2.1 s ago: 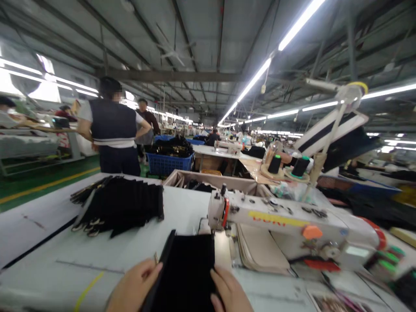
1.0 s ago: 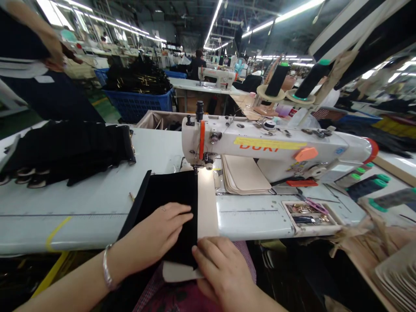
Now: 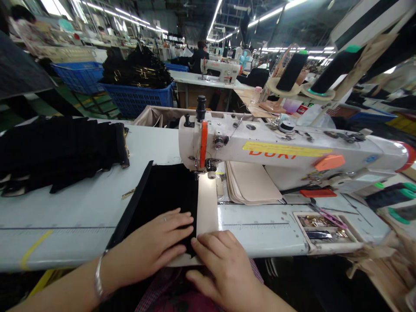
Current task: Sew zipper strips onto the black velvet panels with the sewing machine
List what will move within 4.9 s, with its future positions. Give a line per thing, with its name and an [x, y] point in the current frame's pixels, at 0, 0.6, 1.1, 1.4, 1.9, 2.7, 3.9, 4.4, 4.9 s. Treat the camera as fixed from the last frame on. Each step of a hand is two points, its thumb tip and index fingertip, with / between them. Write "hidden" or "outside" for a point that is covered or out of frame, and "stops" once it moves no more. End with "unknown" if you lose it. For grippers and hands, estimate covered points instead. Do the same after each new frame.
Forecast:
black velvet panel with zipper: [164, 204] [164, 199] [165, 185] [165, 184] [165, 178] [168, 157] [173, 153] [172, 152] hidden
beige fabric panel: [207, 212] [207, 205] [206, 194] [206, 193] [206, 189] [204, 179] hidden hidden hidden
left hand: [182, 239]/[196, 228] [176, 250]/[192, 252] [180, 228]/[195, 227] [181, 229]/[194, 227] [181, 220]/[192, 220] [187, 185]/[194, 188] [192, 187]/[191, 186] [193, 179]/[188, 178] [178, 178]/[191, 165]
right hand: [194, 265]/[192, 242] [201, 253]/[191, 246] [201, 236]/[197, 226] [204, 235]/[201, 228] [208, 228]/[195, 216] [202, 200]/[198, 188] unknown

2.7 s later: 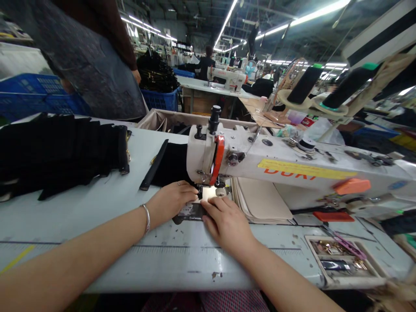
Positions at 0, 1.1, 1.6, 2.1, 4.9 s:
beige fabric panel: [262, 200] [262, 200] [262, 200] [262, 200] [193, 252]
left hand: [191, 198]/[197, 201] [195, 198]/[194, 198] [196, 189]/[191, 188] [181, 190]/[196, 177] [198, 229]/[204, 212]

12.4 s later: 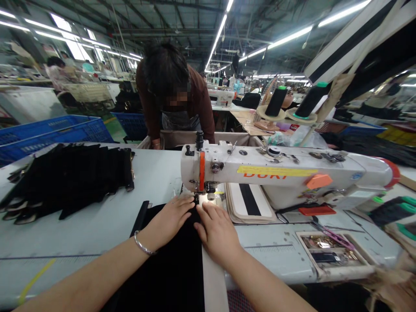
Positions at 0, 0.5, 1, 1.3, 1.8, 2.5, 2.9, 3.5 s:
beige fabric panel: [213, 276] [212, 284] [210, 254] [209, 254] [208, 241] [208, 221] [207, 211] [205, 201]
black velvet panel with zipper: [168, 269] [164, 273] [160, 258] [161, 254] [161, 239] [166, 215] [169, 199] [171, 181]
left hand: [190, 214]/[197, 206] [186, 232]/[198, 220] outside [183, 280]/[202, 259] [176, 302]/[195, 295] [178, 262]/[195, 262] [183, 238]/[196, 238] [187, 208]/[196, 209]
right hand: [197, 226]/[197, 208] [201, 237]/[197, 221] [207, 308]/[195, 280] [207, 303]/[192, 278] [202, 299]/[192, 279] [206, 268]/[196, 254] [203, 250]/[196, 235] [200, 226]/[198, 210]

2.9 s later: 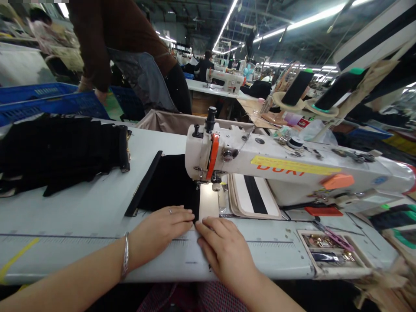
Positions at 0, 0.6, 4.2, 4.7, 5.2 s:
beige fabric panel: [209, 201] [207, 190] hidden hidden hidden
black velvet panel with zipper: [168, 185] [170, 165] hidden hidden hidden
beige panel with black stripe: [254, 196] [254, 196] [205, 271] [190, 251] [191, 247]
left hand: [181, 227]/[195, 228] [187, 196]/[196, 198] [192, 231]/[202, 218] [193, 206]/[200, 197] [189, 204]/[197, 196]
right hand: [203, 241]/[196, 225] [200, 216]/[198, 199] unknown

